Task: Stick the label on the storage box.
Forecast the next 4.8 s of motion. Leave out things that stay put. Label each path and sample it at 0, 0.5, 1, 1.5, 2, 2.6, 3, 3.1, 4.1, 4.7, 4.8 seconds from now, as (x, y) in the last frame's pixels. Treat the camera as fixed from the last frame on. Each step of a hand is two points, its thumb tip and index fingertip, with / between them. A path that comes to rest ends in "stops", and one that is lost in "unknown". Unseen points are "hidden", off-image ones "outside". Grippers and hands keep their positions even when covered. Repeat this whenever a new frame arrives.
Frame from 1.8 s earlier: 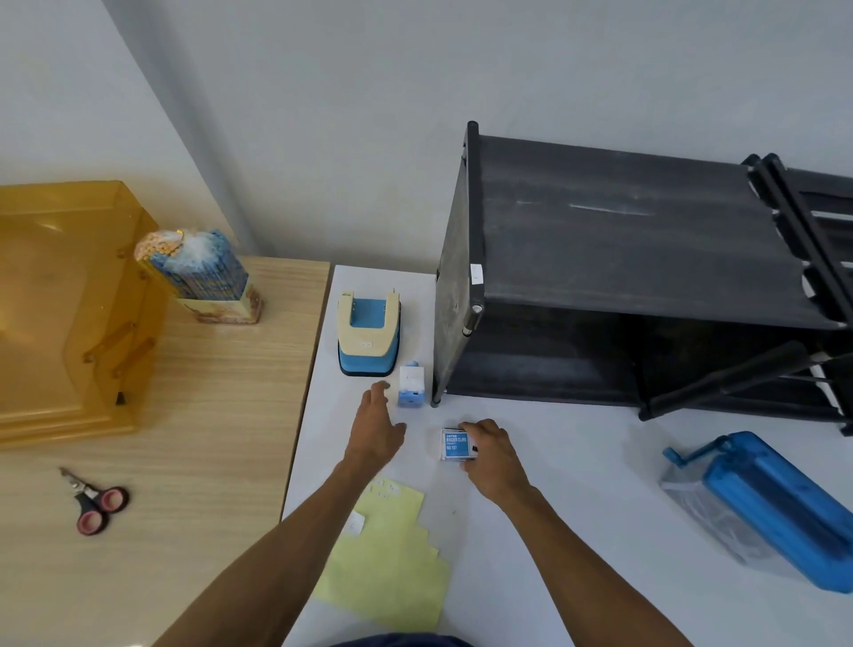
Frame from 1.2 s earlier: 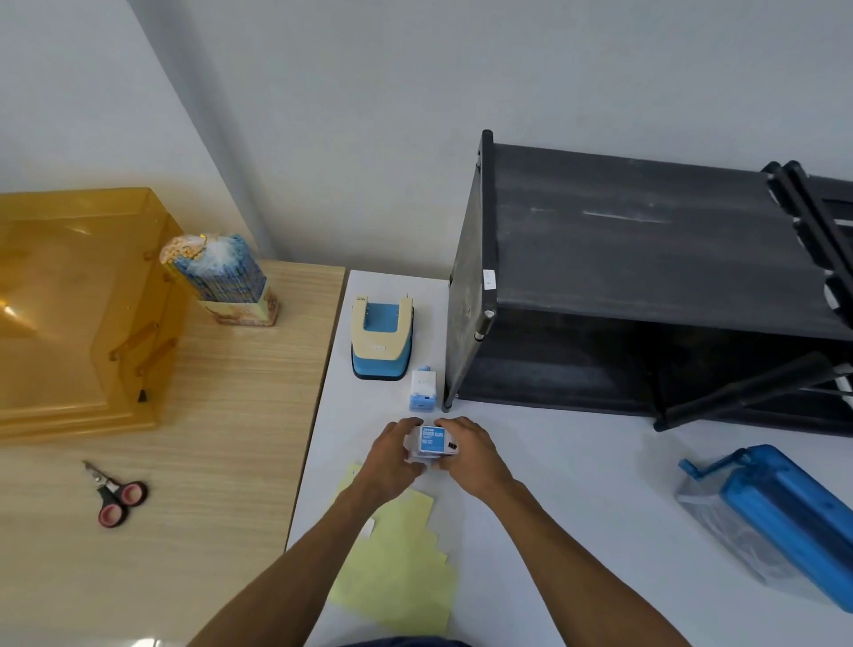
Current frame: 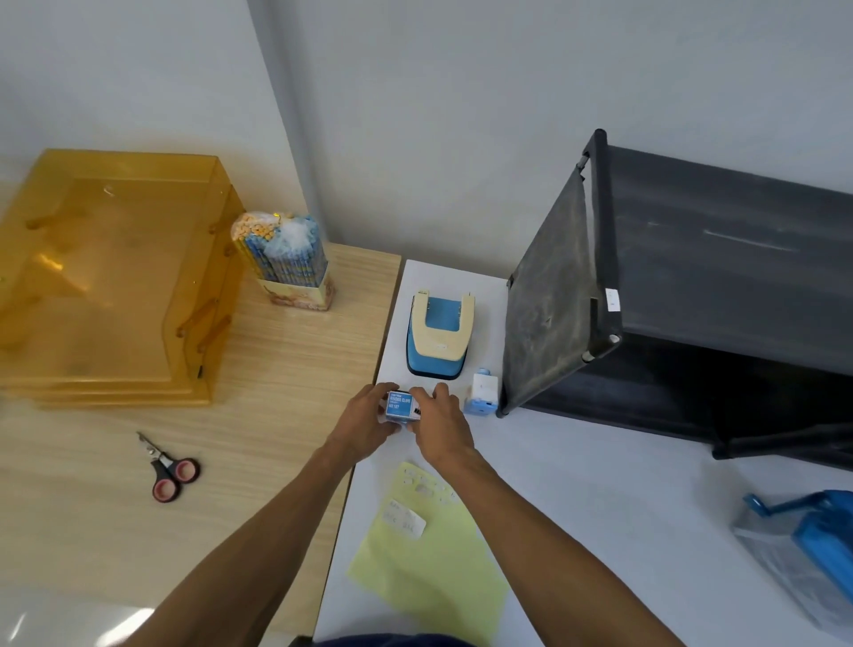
white paper label: (404, 519) (404, 519) (404, 519) (404, 519) (402, 518) (396, 520) (401, 529) (399, 528) (575, 562) (637, 559) (638, 557)
yellow sticker backing sheet: (429, 560) (429, 560) (429, 560) (417, 562) (420, 552) (435, 548) (436, 549) (435, 549) (426, 525) stops
left hand: (397, 427)/(392, 387) (394, 423)/(397, 376) (383, 432)/(380, 378) (399, 524)/(413, 471) (388, 555)/(399, 503) (393, 572)/(397, 502) (394, 580)/(396, 503) (392, 579)/(392, 502) (620, 558)/(611, 545) (664, 571)/(663, 562) (667, 568)/(666, 559)
right hand: (409, 423)/(414, 386) (414, 428)/(421, 382) (428, 439)/(443, 396) (410, 520)/(425, 515) (424, 527)/(418, 530) (409, 540)/(405, 542) (415, 540)/(411, 552) (411, 540)/(408, 553) (620, 582)/(625, 595) (673, 590)/(673, 587) (674, 585)/(677, 587)

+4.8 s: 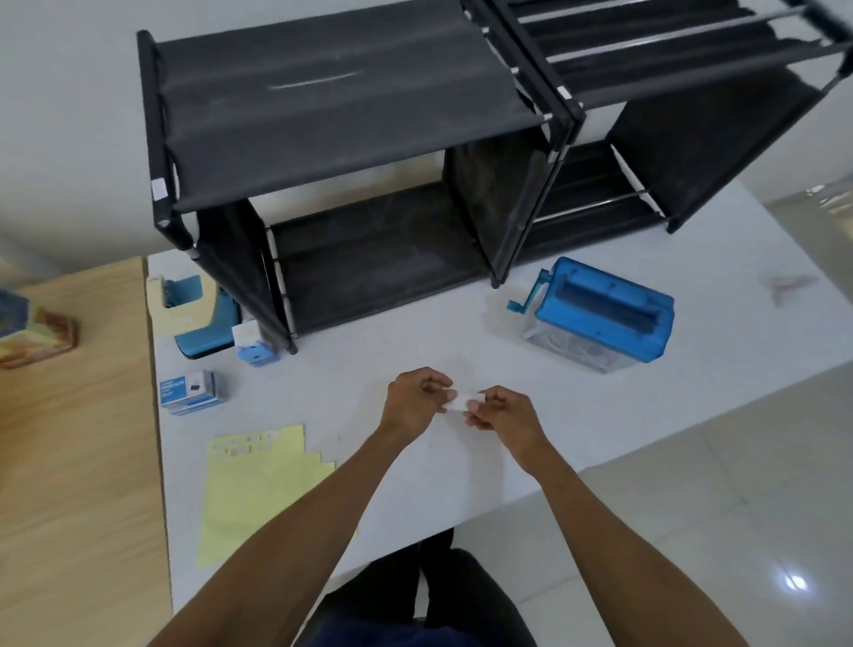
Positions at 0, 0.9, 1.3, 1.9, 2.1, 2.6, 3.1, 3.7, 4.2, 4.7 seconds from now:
white paper label: (461, 402) (579, 364) (555, 344) (480, 391) (446, 411) (410, 418) (402, 431) (393, 416) stops
clear storage box with blue lid and crank: (597, 316) (590, 319) (572, 297) (495, 337) (459, 363) (415, 377) (414, 385) stops
left hand: (453, 397)/(450, 390) (555, 334)/(531, 283) (534, 319)/(518, 289) (454, 385)/(439, 351) (419, 408)/(404, 371) (374, 405)/(327, 367) (378, 440)/(361, 415) (373, 425)/(370, 420) (372, 422)/(369, 423) (368, 418)/(363, 410)
right hand: (469, 407)/(472, 406) (587, 370)/(597, 370) (558, 343)/(566, 345) (477, 390)/(489, 396) (435, 413)/(454, 413) (404, 427)/(419, 418) (411, 431)/(416, 428) (407, 418)/(407, 407) (408, 418)/(411, 411) (410, 415)/(412, 402)

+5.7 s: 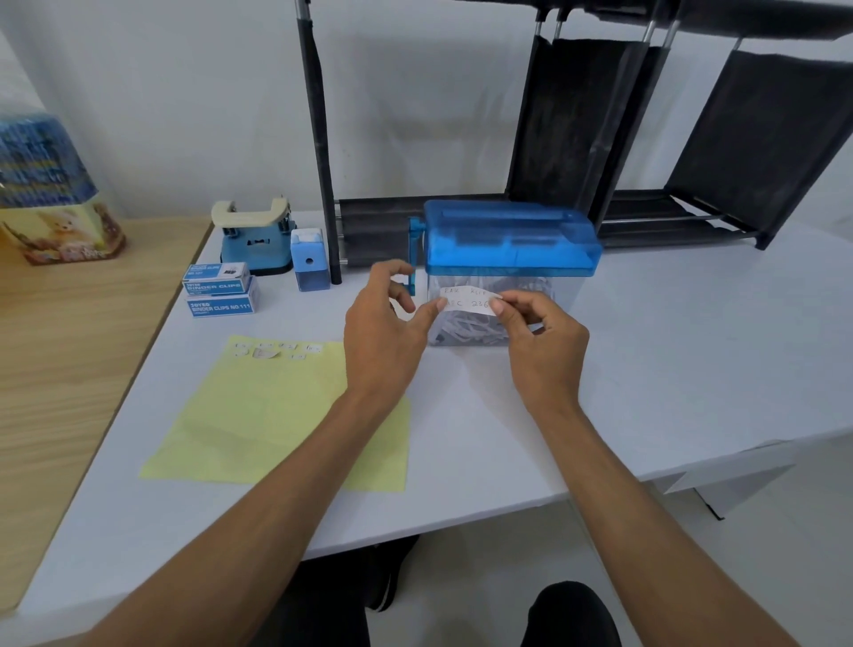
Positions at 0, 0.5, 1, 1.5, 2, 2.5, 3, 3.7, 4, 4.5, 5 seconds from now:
left hand: (443, 298)/(407, 267) (461, 298)/(442, 210) (464, 292)/(449, 217) (463, 292)/(448, 218) (459, 293)/(448, 217) (455, 293)/(447, 218) (456, 293)/(448, 217) (452, 309)/(451, 217) (453, 308)/(450, 217) (452, 309)/(451, 217) (463, 285)/(447, 217)
right hand: (498, 301)/(501, 291) (499, 301)/(500, 291) (500, 298)/(502, 291) (502, 292)/(503, 290) (501, 291)/(506, 290) (497, 291)/(508, 298) (493, 285)/(551, 261) (498, 293)/(504, 301) (497, 291)/(505, 298) (496, 291)/(516, 303) (475, 287)/(578, 236)

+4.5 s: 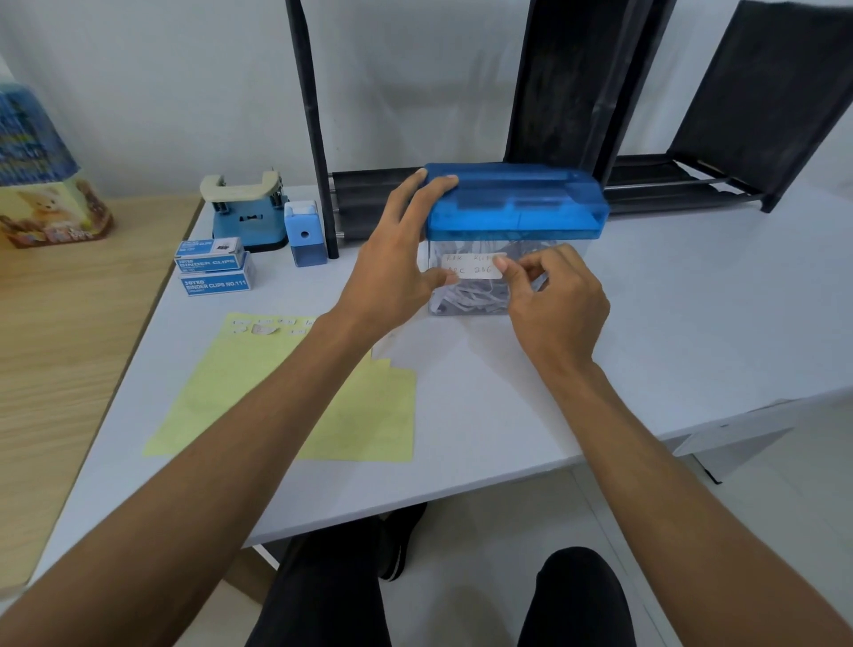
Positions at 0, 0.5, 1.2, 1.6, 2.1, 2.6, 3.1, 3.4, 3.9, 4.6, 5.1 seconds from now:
left hand: (454, 278)/(451, 180) (465, 252)/(447, 180) (456, 250)/(446, 176) (453, 256)/(443, 176) (447, 267)/(444, 174) (439, 258)/(443, 174) (446, 245)/(442, 172) (449, 252)/(442, 172) (442, 264)/(446, 175) (445, 233)/(442, 169) (447, 258)/(445, 171)
right hand: (500, 257)/(520, 270) (478, 253)/(584, 197) (502, 247)/(567, 195) (497, 263)/(568, 197) (491, 268)/(567, 195) (501, 265)/(564, 198) (495, 247)/(562, 194) (490, 253)/(564, 195) (492, 265)/(562, 195) (508, 241)/(565, 195) (488, 259)/(563, 193)

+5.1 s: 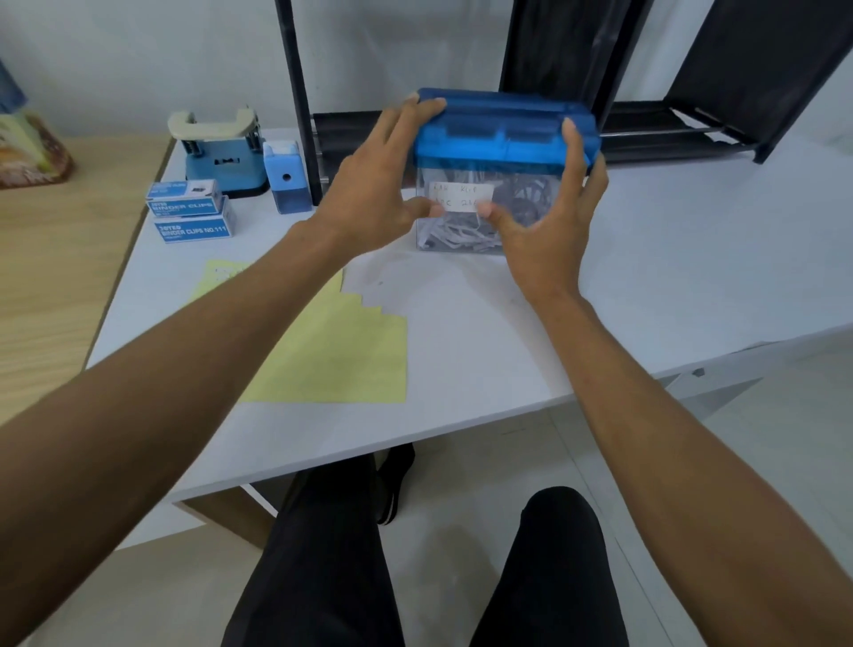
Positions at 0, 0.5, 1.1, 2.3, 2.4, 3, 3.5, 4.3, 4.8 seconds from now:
clear storage box with blue lid and crank: (501, 169) (500, 169) (496, 161) outside outside outside (175, 33) (212, 70) (207, 66)
left hand: (439, 201)/(438, 105) (430, 168)/(420, 99) (409, 87)/(411, 124) outside outside outside (83, 1)/(125, 25) (125, 33)/(164, 62) (96, 30)/(119, 86)
right hand: (481, 203)/(561, 131) (557, 177)/(607, 147) (585, 117)/(550, 119) outside outside outside outside/(219, 13) (257, 28)/(269, 44) (218, 71)/(273, 75)

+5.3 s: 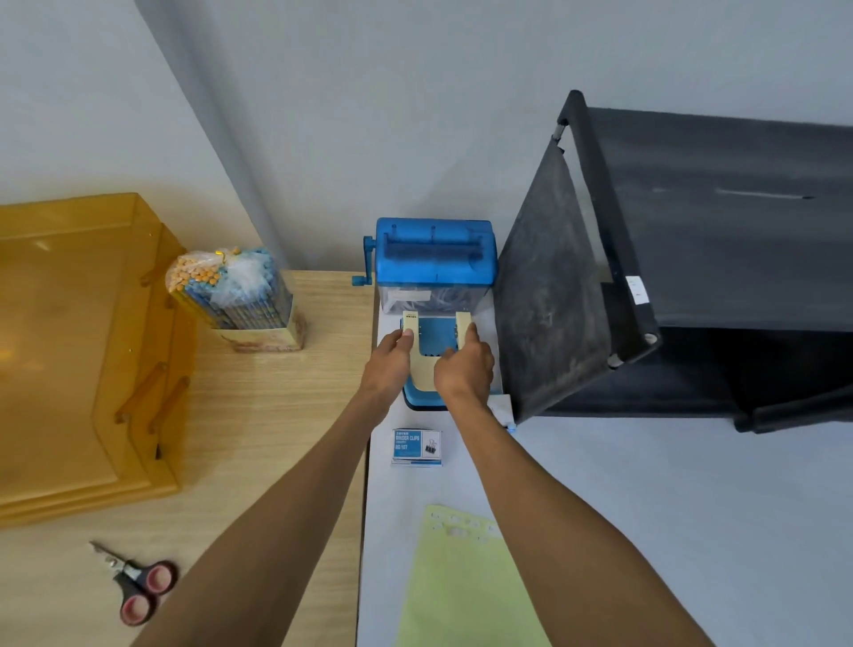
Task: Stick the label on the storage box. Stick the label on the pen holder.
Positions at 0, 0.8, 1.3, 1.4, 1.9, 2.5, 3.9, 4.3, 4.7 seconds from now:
stacked blue and white binder clip boxes: (417, 447) (419, 447) (402, 429) (403, 430) (398, 442) stops
yellow sticker backing sheet: (464, 587) (464, 587) (464, 587) (464, 587) (464, 587) (464, 587) (456, 600) (372, 584) (318, 582)
left hand: (406, 331)/(407, 329) (423, 479)/(424, 421) (402, 449)/(402, 400) (406, 455)/(400, 397) (426, 402)/(417, 360) (424, 397)/(411, 369) (414, 640)/(405, 598) (294, 640)/(277, 613) (209, 645)/(204, 622)
right hand: (455, 344)/(478, 319) (500, 444)/(500, 410) (485, 480)/(481, 445) (480, 466)/(476, 433) (454, 424)/(448, 371) (476, 435)/(462, 400) (484, 637)/(487, 617) (400, 619)/(393, 599) (326, 603)/(322, 573)

